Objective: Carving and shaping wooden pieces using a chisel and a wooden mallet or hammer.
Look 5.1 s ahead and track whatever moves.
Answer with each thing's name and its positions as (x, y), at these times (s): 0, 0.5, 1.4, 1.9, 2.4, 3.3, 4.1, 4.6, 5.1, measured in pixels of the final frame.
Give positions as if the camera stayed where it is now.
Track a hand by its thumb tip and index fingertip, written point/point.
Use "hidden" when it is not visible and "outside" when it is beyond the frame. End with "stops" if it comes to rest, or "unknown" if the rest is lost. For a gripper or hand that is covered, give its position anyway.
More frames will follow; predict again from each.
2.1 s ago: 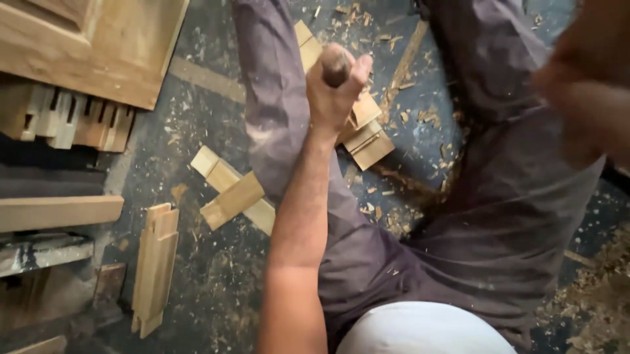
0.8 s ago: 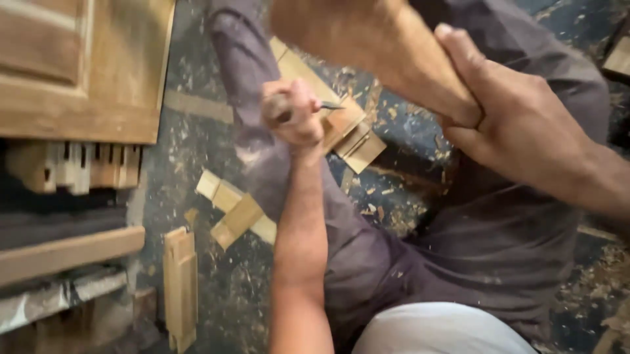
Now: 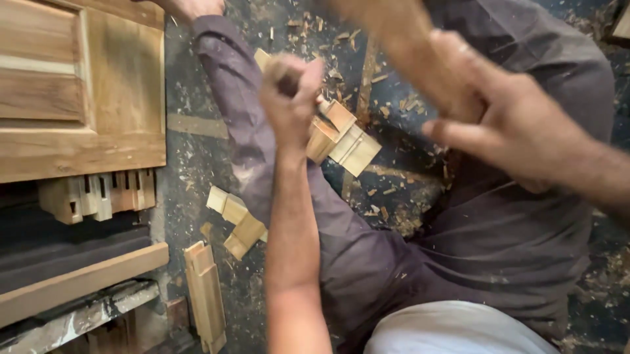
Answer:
wooden mallet: (418, 49) (562, 43) (477, 55) (456, 59) (512, 60) (348, 58) (352, 78) (335, 55) (317, 76)
dark-handled chisel: (293, 87) (375, 40) (365, 37) (347, 37) (359, 43) (291, 127) (279, 119) (282, 116) hidden
left hand: (316, 68)/(304, 74) (406, 36)/(387, 20) (400, 23)/(379, 15) (381, 30)/(366, 25) (399, 29)/(378, 28) (315, 115)/(307, 112) (296, 97)/(268, 89) (308, 97)/(297, 93) (307, 94)/(301, 101)
right hand: (433, 127)/(445, 21) (522, 65)/(527, 75) (470, 94)/(491, 53) (453, 104)/(472, 33) (488, 84)/(498, 34) (435, 133)/outside (428, 128)/(410, 58) (424, 117)/(424, 15) (427, 122)/(409, 38)

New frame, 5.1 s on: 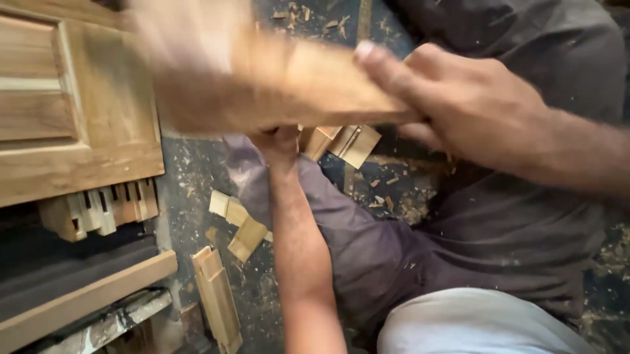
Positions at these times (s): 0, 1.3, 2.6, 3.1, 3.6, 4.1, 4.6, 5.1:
wooden mallet: (290, 84) (387, 45) (387, 45) (387, 45) (387, 45) (387, 45) (387, 45) (374, 36)
dark-handled chisel: hidden (351, 76) (351, 76) (351, 76) (351, 76) (365, 81) (355, 77) (295, 74)
narrow wooden rail with tenons: (248, 238) (246, 231) (137, 302) (261, 268) (319, 154) (325, 147) (254, 255) (254, 255)
left hand: (286, 101)/(281, 108) (263, 230)/(275, 229) (175, 303)/(161, 298) (285, 237)/(261, 226) (282, 205)/(258, 194) (279, 219)/(270, 207) (263, 170)/(246, 153) (293, 39)/(290, 40)
right hand: (401, 122)/(372, 41) (339, 113)/(340, 101) (328, 158)/(327, 146) (348, 163)/(340, 119) (349, 169)/(356, 115) (367, 134)/(378, 118) (377, 110)/(381, 109) (380, 101)/(385, 63)

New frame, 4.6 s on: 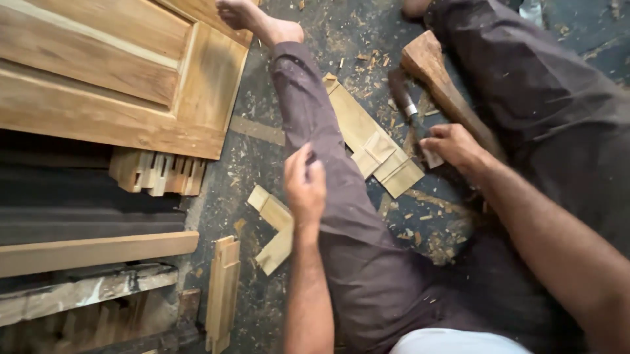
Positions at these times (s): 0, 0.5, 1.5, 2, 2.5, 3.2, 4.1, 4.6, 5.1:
wooden mallet: (446, 90) (436, 83) (465, 76) (483, 72) (492, 84) (441, 159) (443, 157) (554, 132) (513, 107)
dark-handled chisel: (411, 113) (372, 87) (401, 94) (404, 100) (416, 97) (328, 127) (352, 123) (349, 117) (349, 124)
left hand: (316, 163)/(306, 144) (389, 54)/(382, 56) (429, 80)/(421, 73) (432, 89)/(421, 78) (442, 90)/(435, 76) (341, 115)/(335, 120) (364, 118)/(352, 120) (359, 113)/(347, 113) (363, 118)/(355, 117)
right hand: (424, 145)/(427, 146) (431, 135)/(444, 104) unknown

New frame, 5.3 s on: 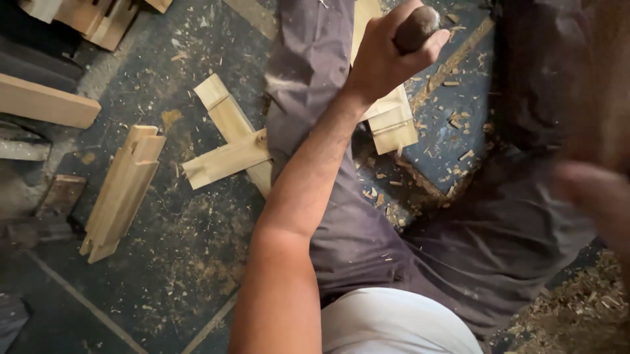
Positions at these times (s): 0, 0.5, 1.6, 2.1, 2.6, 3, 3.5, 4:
wooden mallet: (608, 88) (500, 58) (550, 101) (531, 87) (506, 71) (574, 99) (602, 146) hidden
dark-handled chisel: (411, 34) (407, 46) (403, 25) (415, 34) (414, 52) (408, 33) (408, 29) hidden
left hand: (446, 38)/(429, 29) (441, 42)/(419, 42) (441, 25)/(418, 42) (450, 34)/(434, 32) (451, 51)/(439, 43) (448, 33)/(439, 26) (447, 30)/(433, 30) (456, 48)/(432, 48)
right hand: (523, 160)/(554, 105) (521, 142)/(556, 85) (539, 188)/(537, 160) unknown

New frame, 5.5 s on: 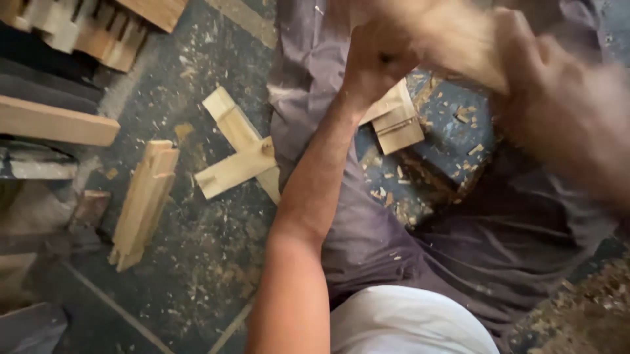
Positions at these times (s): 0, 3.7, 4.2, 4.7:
wooden mallet: (453, 39) (419, 86) hidden hidden
left hand: (424, 47)/(400, 45) (425, 71)/(407, 57) (421, 46)/(398, 61) (433, 65)/(412, 68)
right hand: (553, 113)/(592, 43) (492, 145)/(503, 66) unknown

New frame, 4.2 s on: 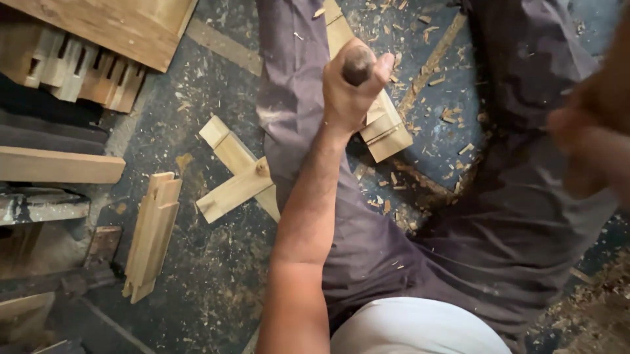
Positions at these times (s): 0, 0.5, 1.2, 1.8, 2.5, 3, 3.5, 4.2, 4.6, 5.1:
dark-handled chisel: (357, 69) (366, 81) (380, 100) (420, 126) (415, 125) (419, 125) (409, 122) (405, 130) (410, 130) (402, 124)
left hand: (389, 61)/(370, 76) (405, 74)/(386, 79) (419, 106)/(402, 88) (359, 132)/(345, 104) (341, 115)/(324, 92) (353, 123)/(337, 103) (352, 121)/(339, 103) (350, 121)/(337, 102) stops

